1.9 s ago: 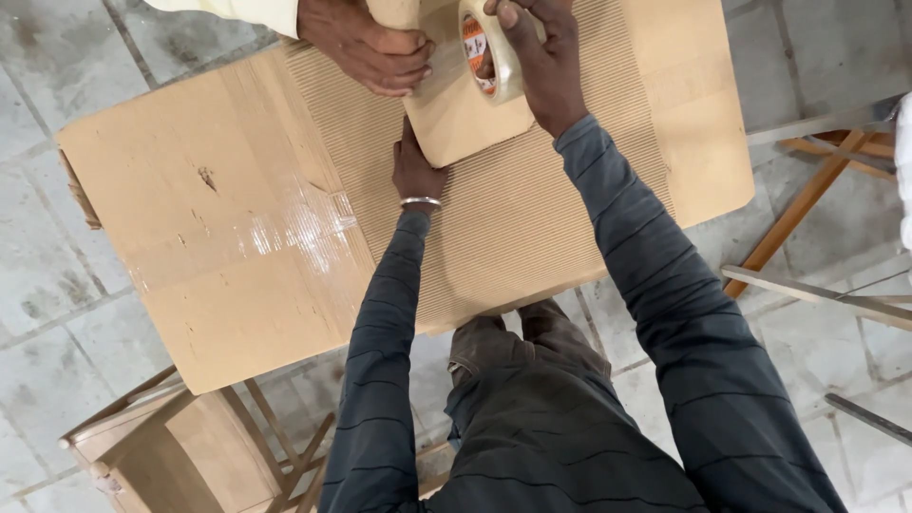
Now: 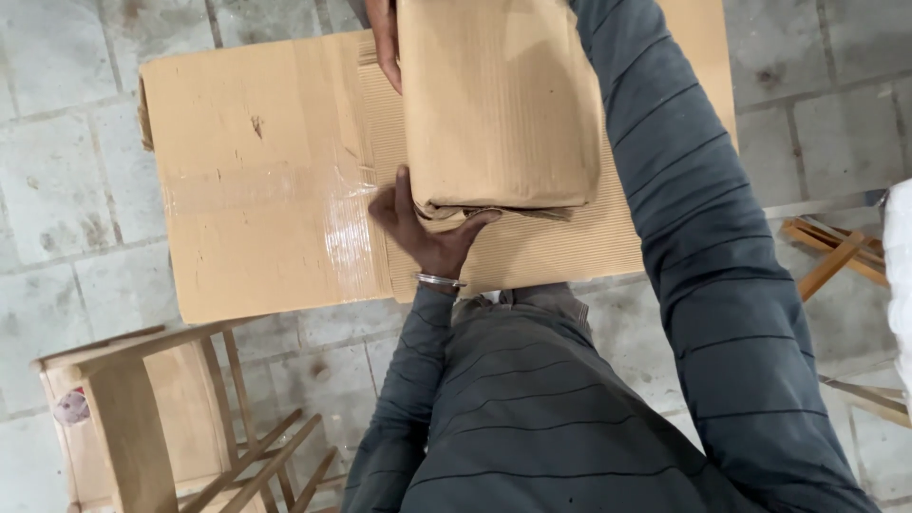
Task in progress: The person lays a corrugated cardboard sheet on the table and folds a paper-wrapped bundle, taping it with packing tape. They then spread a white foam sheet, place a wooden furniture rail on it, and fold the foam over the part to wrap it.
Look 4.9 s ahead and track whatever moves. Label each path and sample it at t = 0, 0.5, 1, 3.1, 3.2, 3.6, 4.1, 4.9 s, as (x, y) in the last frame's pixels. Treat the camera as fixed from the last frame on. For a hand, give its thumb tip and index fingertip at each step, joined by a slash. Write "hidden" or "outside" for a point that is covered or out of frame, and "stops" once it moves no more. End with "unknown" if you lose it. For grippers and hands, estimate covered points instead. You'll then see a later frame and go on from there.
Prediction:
roll of clear packing tape: hidden hidden (499, 42) (613, 158) (605, 147) (523, 199) stops
brown paper-wrapped bundle: (499, 103) (562, 139) (551, 157) hidden (520, 96) (526, 97) (486, 58) (486, 58)
left hand: (498, 208)/(399, 166) (563, 263)/(452, 200) (535, 177)/(475, 134) unknown

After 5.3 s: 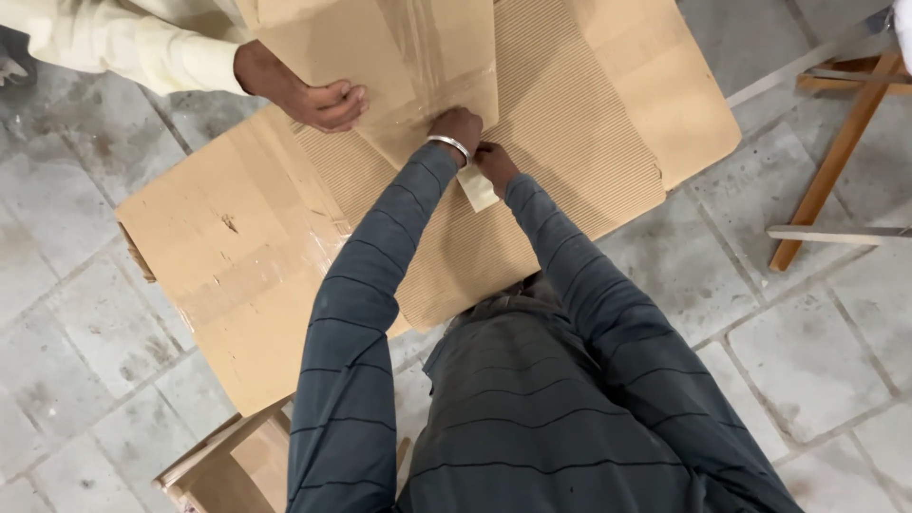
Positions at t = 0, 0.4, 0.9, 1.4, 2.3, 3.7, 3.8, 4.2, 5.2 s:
roll of clear packing tape: (479, 185) (510, 195) (633, 148) (689, 150) stops
brown paper-wrapped bundle: (399, 60) (413, 60) (396, 79) (396, 79) hidden hidden hidden hidden hidden
corrugated cardboard sheet: (520, 135) (520, 135) (520, 135) (435, 183) (413, 204) (472, 180) (476, 180) (481, 186) (454, 233)
left hand: (470, 133)/(469, 130) (474, 140)/(479, 120) (438, 214)/(424, 198) (405, 286)/(368, 280) (374, 279)/(345, 275) (403, 256)/(368, 260) (410, 255)/(371, 256) (490, 258)/(446, 248) (531, 348)/(494, 346)
right hand: (472, 154)/(463, 150) (501, 182)/(500, 181) (620, 148)/(630, 118) (594, 162)/(622, 132) (578, 145)/(602, 118) (579, 124)/(602, 87) (579, 122)/(602, 85) (576, 116)/(602, 78) (449, 231)/(433, 204)

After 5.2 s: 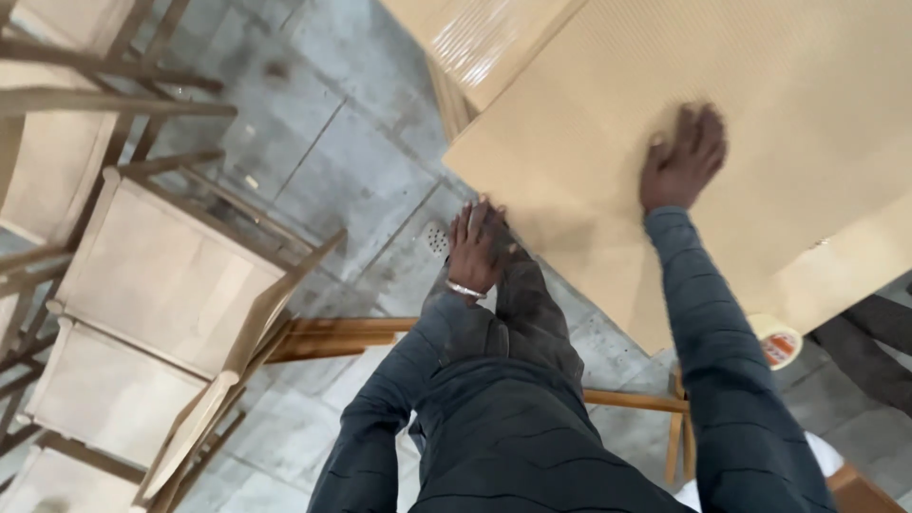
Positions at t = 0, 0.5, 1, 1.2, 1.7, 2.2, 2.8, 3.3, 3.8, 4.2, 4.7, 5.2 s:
white foam sheet: hidden (548, 135) (548, 135) (533, 141) (376, 145) (320, 211) (245, 274) (432, 86) (522, 93) (507, 74) (489, 56) (511, 70)
left hand: (506, 253)/(505, 211) (459, 265)/(448, 247) (522, 137)/(515, 125) (502, 118)/(481, 100) (302, 202)/(286, 188) (207, 233)/(170, 207) outside (193, 359)/(89, 384) (449, 282)/(480, 259) (488, 254)/(503, 242) (568, 199)/(581, 180) (525, 181)/(538, 140)
right hand: (657, 134)/(688, 107) (766, 111)/(783, 93) (722, 91)/(753, 75) (669, 100)/(714, 69) (653, 122)/(688, 98) (603, 154)/(629, 130) (400, 330)/(367, 302) (677, 11)/outside unknown

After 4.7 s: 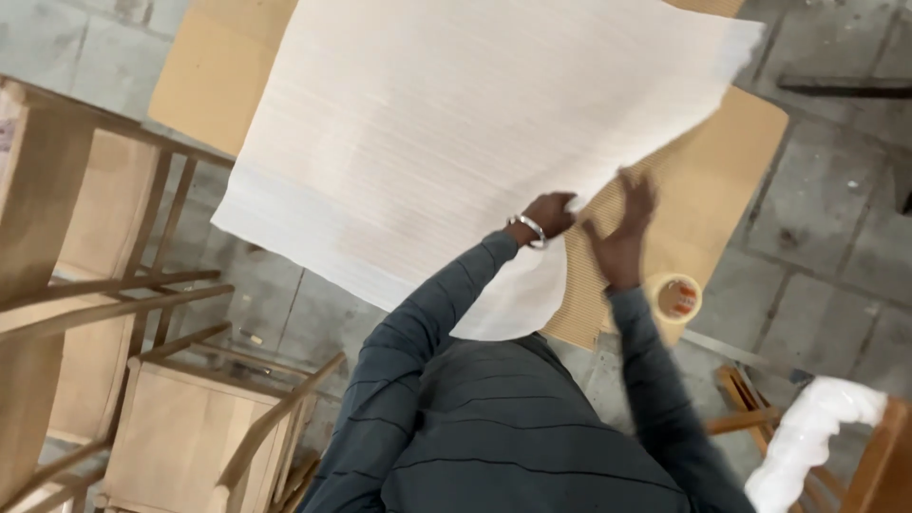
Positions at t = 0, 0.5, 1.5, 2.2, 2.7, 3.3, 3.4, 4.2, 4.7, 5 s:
white foam sheet: (456, 143) (481, 142) (502, 152) (515, 147) (576, 171) (592, 168) (596, 155) (652, 139) stops
left hand: (573, 215)/(577, 195) (527, 219)/(520, 182) (465, 220)/(452, 176) (470, 221)/(458, 175) (463, 179)/(435, 129) (440, 148)/(419, 124) (439, 147)/(420, 121) (468, 132)/(452, 105) (473, 127)/(457, 101) (480, 120)/(465, 91)
right hand: (580, 212)/(631, 172) (610, 257)/(642, 235) (634, 277)/(665, 257) (536, 299)/(567, 245) (567, 311)/(601, 256) (594, 326)/(631, 272) (595, 327)/(630, 272) (619, 325)/(657, 268) (623, 326)/(662, 270) (629, 321)/(672, 266)

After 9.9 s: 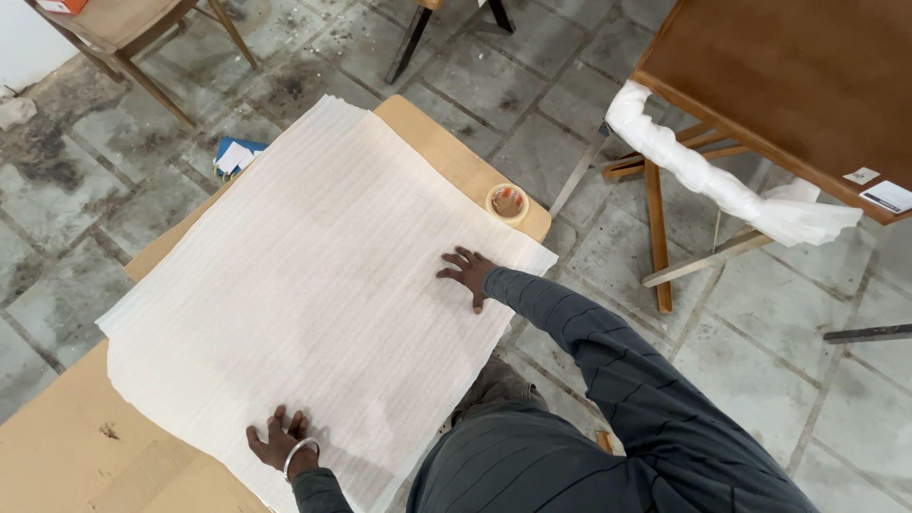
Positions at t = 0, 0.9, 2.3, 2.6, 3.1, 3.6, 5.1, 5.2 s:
left hand: (269, 420)/(246, 428) (267, 423)/(243, 432) (273, 433)/(249, 442) (287, 440)/(272, 443) (301, 434)/(283, 444) (305, 432)/(287, 443) (401, 405)/(338, 404) (402, 404)/(338, 403)

